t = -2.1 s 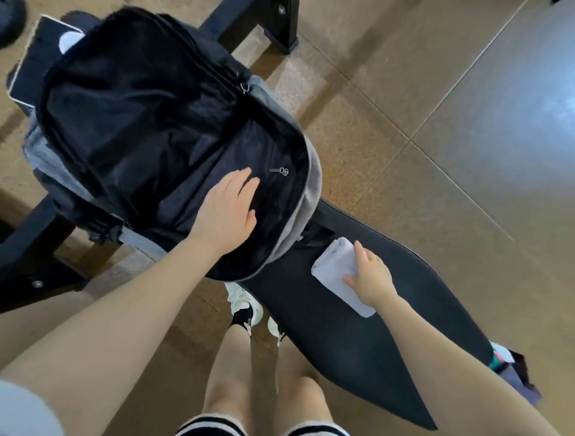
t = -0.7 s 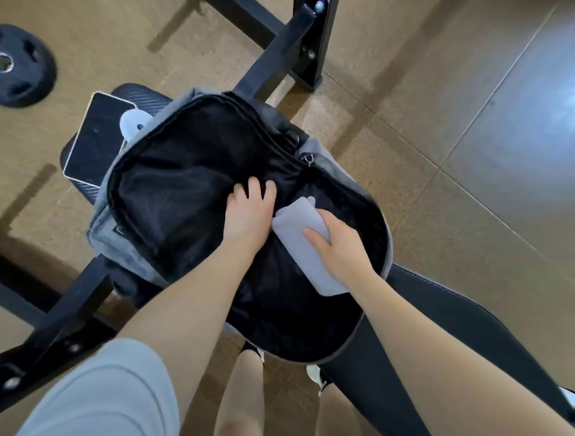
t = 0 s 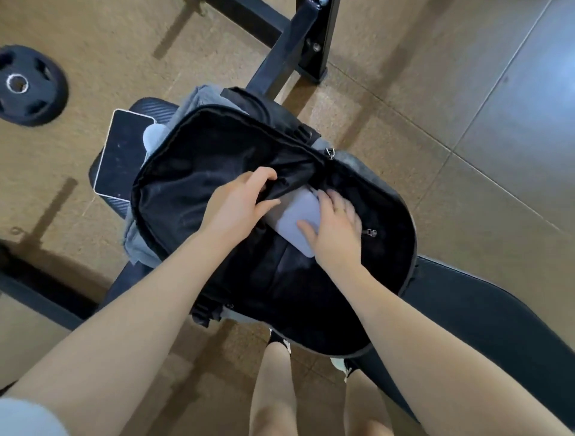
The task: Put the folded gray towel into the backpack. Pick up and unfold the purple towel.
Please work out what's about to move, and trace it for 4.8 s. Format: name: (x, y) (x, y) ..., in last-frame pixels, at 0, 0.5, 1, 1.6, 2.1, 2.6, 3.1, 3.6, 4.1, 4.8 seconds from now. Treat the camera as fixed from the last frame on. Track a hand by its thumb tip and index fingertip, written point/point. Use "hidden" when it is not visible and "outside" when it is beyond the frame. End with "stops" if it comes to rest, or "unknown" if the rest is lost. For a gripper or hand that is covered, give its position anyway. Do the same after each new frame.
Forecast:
folded light gray towel: (296, 218) (296, 210) (298, 205) stops
black and gray backpack: (270, 220) (270, 219) (268, 217) (246, 196) stops
left hand: (278, 196)/(272, 171) (277, 198)/(278, 172) (283, 202)/(281, 172) (552, 342)/(556, 288) outside outside outside outside outside outside
right hand: (302, 215)/(324, 187) (305, 215)/(327, 196) (307, 219)/(326, 191) (574, 383)/(550, 349) outside outside outside outside outside outside

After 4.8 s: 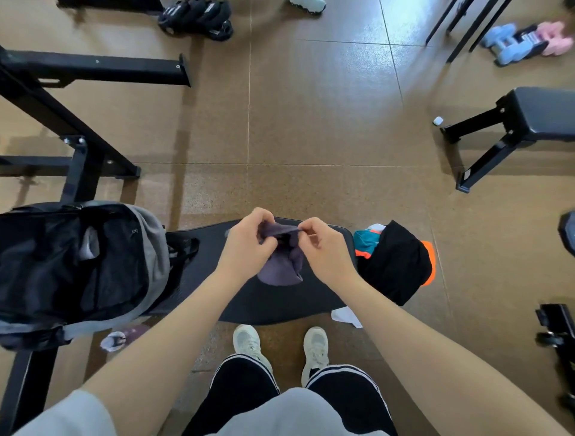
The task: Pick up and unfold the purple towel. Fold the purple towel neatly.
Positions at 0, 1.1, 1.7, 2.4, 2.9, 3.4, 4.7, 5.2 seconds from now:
purple towel: (281, 254) (296, 320) (289, 278) (280, 277) (283, 282) (278, 283) (271, 288) (249, 282)
left hand: (268, 238)/(273, 225) (261, 277)/(257, 278) (259, 230)/(254, 224) (323, 267)/(319, 240) (299, 260)/(295, 248) (225, 278)/(213, 279) (201, 292)/(198, 292) (183, 281)/(179, 285)
right hand: (300, 231)/(295, 231) (332, 268)/(330, 276) (308, 220)/(308, 218) (350, 246)/(352, 244) (306, 237)/(301, 232) (229, 235)/(243, 229) (216, 242)/(213, 240) (210, 222)/(202, 221)

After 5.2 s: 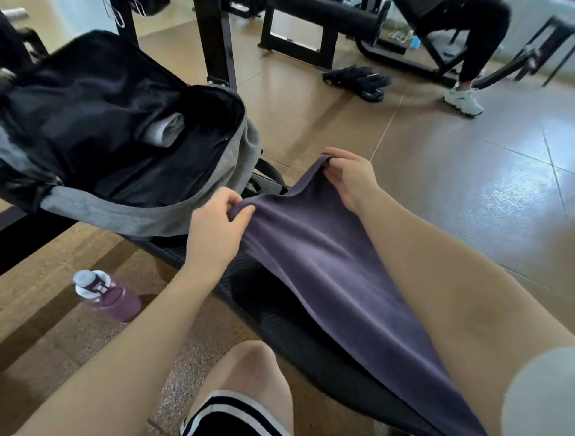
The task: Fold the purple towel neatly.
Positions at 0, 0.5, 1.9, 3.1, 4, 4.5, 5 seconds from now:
purple towel: (350, 279) (416, 321) (417, 338) (451, 335) (457, 341) (432, 328) (390, 325)
left hand: (252, 205)/(242, 207) (391, 267)/(388, 276) (420, 235)/(411, 230) (461, 331)/(452, 286) (457, 378)/(449, 311) (377, 276)/(383, 266) (383, 260)/(382, 236)
right hand: (329, 162)/(321, 154) (429, 229)/(433, 223) (533, 302)/(528, 301) (546, 345)/(556, 359) (549, 410)/(570, 407) (515, 362)/(516, 345) (482, 283)/(486, 297)

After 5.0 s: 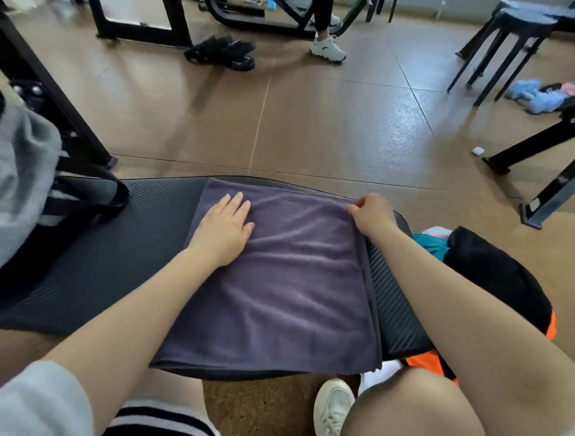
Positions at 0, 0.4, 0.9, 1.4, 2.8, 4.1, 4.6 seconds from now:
purple towel: (279, 279) (280, 281) (283, 273) (295, 265) (289, 261) (296, 271) (291, 270)
left hand: (251, 220)/(246, 196) (265, 209)/(254, 183) (274, 213)/(257, 183) (292, 214)/(266, 176) (264, 337)/(263, 317) (211, 226)/(217, 230) (200, 227)/(196, 236)
right hand: (346, 205)/(352, 216) (344, 205)/(350, 200) (344, 218)/(353, 223) (363, 215)/(372, 215) (345, 347)/(353, 319) (364, 222)/(365, 228) (355, 222)/(360, 222)

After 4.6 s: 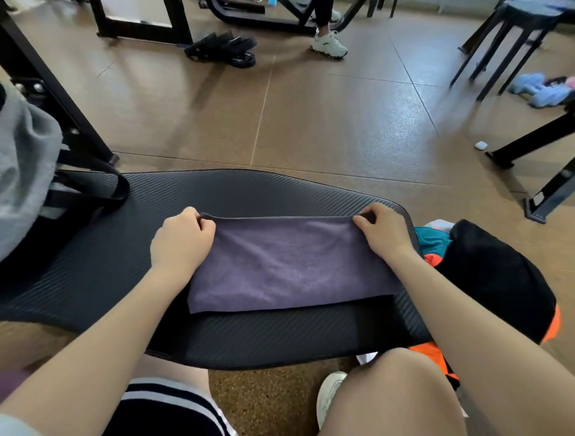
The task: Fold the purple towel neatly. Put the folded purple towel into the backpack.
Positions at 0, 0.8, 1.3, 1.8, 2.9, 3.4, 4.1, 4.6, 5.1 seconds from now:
purple towel: (292, 263) (297, 260) (289, 260) (277, 258) (252, 259) (254, 241) (250, 246) (256, 222) (230, 147)
left hand: (201, 220)/(197, 228) (285, 275)/(266, 218) (343, 271)/(335, 223) (317, 215)/(321, 207) (216, 256)/(188, 258) (257, 242)/(252, 208) (252, 300)/(238, 227) (243, 284)/(238, 225) (199, 130)/(193, 123)
right hand: (357, 215)/(361, 214) (347, 235)/(351, 210) (347, 233)/(352, 220) (325, 230)/(317, 214) (267, 291)/(269, 219) (258, 235)/(282, 207) (272, 253)/(265, 209) (256, 249)/(245, 229) (218, 150)/(206, 125)

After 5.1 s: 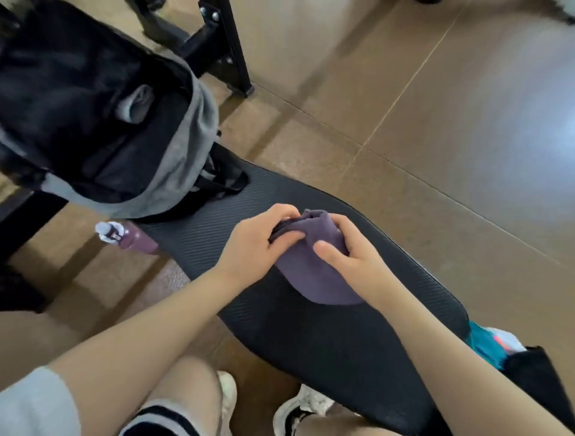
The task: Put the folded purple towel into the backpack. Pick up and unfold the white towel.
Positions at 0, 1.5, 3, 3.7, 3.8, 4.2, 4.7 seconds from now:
purple towel: (316, 258) (91, 120) (83, 102) hidden hidden hidden hidden
black and gray backpack: (103, 112) (102, 112) (109, 121) (178, 165) (178, 165) hidden hidden
white towel: (358, 390) (358, 390) (358, 390) (358, 390) (358, 390) (358, 390) (377, 407)
left hand: (301, 232)/(301, 214) (44, 82)/(48, 66) (77, 101)/(76, 67) (444, 333)/(448, 324) (481, 390)/(481, 379) outside outside
right hand: (309, 243)/(310, 220) (90, 103)/(99, 118) (116, 104)/(129, 106) (516, 435)/(494, 418) outside outside (370, 415)/(388, 406)

